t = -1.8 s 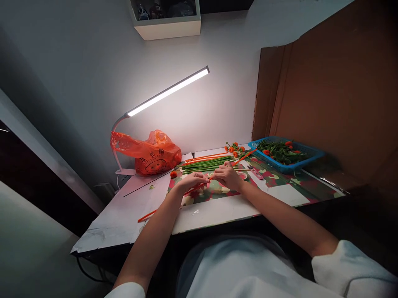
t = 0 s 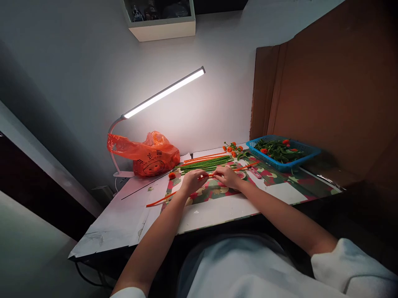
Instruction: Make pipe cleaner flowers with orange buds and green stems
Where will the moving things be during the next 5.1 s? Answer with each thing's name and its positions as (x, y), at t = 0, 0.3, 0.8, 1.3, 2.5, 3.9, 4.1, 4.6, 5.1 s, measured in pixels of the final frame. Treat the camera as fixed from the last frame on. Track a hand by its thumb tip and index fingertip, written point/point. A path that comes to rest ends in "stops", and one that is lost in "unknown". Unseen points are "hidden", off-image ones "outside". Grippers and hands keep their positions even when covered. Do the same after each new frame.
right hand: (214, 175)/(214, 179) (213, 176)/(214, 179) (212, 176)/(214, 179) (212, 177)/(215, 180) (211, 180)/(214, 183) (224, 165)/(222, 169) (236, 158)/(229, 160) (261, 155)/(266, 154) (264, 149)/(270, 146)

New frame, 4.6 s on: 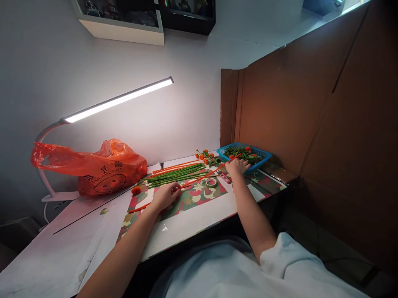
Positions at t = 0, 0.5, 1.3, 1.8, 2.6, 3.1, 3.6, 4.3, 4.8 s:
long orange pipe cleaner: (188, 185) (189, 184) (188, 185) (188, 185) (189, 185) (188, 185) (188, 185) (181, 178) (189, 177)
left hand: (180, 189)/(180, 191) (181, 190)/(181, 192) (182, 191)/(181, 193) (181, 191)/(181, 194) (182, 192)/(181, 194) (182, 192)/(182, 194) (182, 192)/(182, 193) (174, 182)/(175, 184) (182, 185)/(182, 187)
right hand: (229, 161)/(234, 161) (231, 157)/(236, 154) (217, 156)/(220, 153) (220, 153)/(222, 156) (221, 157)/(226, 159) (228, 154)/(229, 155) (240, 154)/(239, 158) (234, 150)/(236, 162) (195, 170)/(197, 173)

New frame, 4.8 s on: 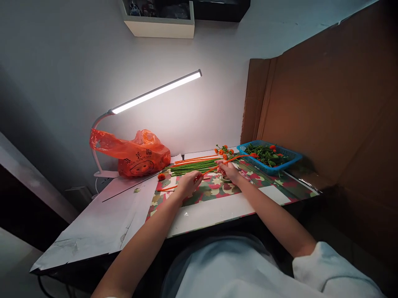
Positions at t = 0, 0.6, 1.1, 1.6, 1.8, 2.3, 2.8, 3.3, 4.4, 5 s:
long orange pipe cleaner: (210, 170) (221, 161) (237, 158) (237, 170) (241, 168) (236, 170) (239, 173) (238, 174) (238, 175) (244, 173)
thin wooden stick: (217, 171) (217, 171) (217, 171) (204, 174) (204, 176) (201, 175) (201, 164) (195, 157) (201, 156) (208, 163)
left hand: (202, 176)/(202, 178) (186, 177)/(186, 174) (185, 178)/(184, 177) (187, 178)/(185, 179) (188, 179)/(186, 181) (188, 176)/(186, 180) (191, 168)/(189, 173) (189, 164)/(187, 170) (194, 166)/(192, 173) (197, 173)/(193, 176)
right hand: (216, 163)/(218, 167) (243, 147)/(240, 153) (251, 148)/(246, 153) (245, 156)/(250, 159) (232, 158)/(236, 160) (202, 178)/(201, 175) (197, 170)/(196, 173) (193, 174)/(194, 178) (194, 169)/(196, 170) (199, 174)/(199, 174)

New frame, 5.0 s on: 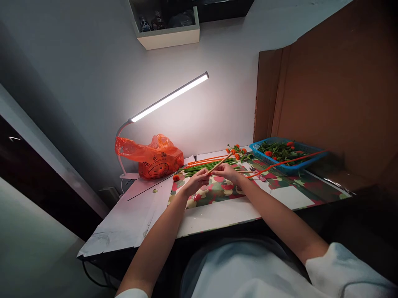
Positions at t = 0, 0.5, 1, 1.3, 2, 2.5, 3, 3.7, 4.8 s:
long orange pipe cleaner: (258, 173) (263, 168) (259, 163) (257, 162) (255, 159) (253, 160) (253, 159) (251, 161) (250, 160)
thin wooden stick: (220, 163) (226, 177) (227, 194) (228, 195) (211, 173) (214, 163) (213, 158) (224, 183) (223, 193)
left hand: (209, 174)/(206, 177) (211, 182)/(208, 184) (213, 191)/(208, 193) (215, 190)/(211, 196) (210, 178)/(205, 182) (206, 171)/(201, 177) (204, 169)/(202, 175) (208, 186)/(205, 191) (210, 189)/(205, 196)

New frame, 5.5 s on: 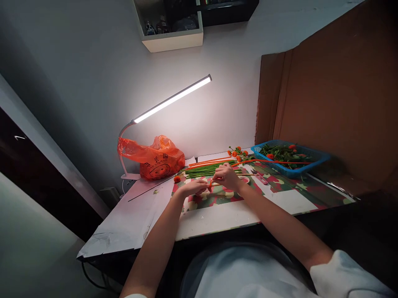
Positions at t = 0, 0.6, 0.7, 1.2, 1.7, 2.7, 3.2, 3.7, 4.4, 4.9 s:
thin wooden stick: (219, 183) (215, 173) (215, 171) (219, 162) (222, 167) (228, 194) (224, 186) (215, 173) (210, 157) (225, 173)
left hand: (212, 186)/(206, 191) (209, 176)/(203, 182) (208, 175)/(202, 181) (209, 172)/(204, 179) (207, 176)/(207, 183) (210, 191)/(208, 200) (213, 186)/(209, 194) (210, 177)/(210, 183) (201, 168)/(203, 172) (209, 180)/(207, 186)
right hand: (211, 179)/(215, 182) (211, 174)/(216, 177) (211, 174)/(215, 177) (213, 172)/(214, 175) stops

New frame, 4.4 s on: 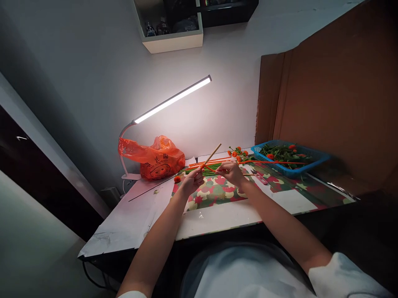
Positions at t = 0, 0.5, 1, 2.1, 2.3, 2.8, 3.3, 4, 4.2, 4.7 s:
thin wooden stick: (210, 157) (225, 173) (228, 182) (224, 188) (222, 184) (214, 173) (213, 161) (224, 173) (226, 179) (226, 183)
left hand: (201, 168)/(203, 172) (208, 180)/(207, 186) (211, 184)/(202, 189) (208, 186)/(207, 193) (208, 183)/(207, 191) (205, 176)/(204, 182) (202, 170)/(202, 176) (208, 178)/(206, 186) (209, 182)/(202, 186) (209, 184)/(203, 190)

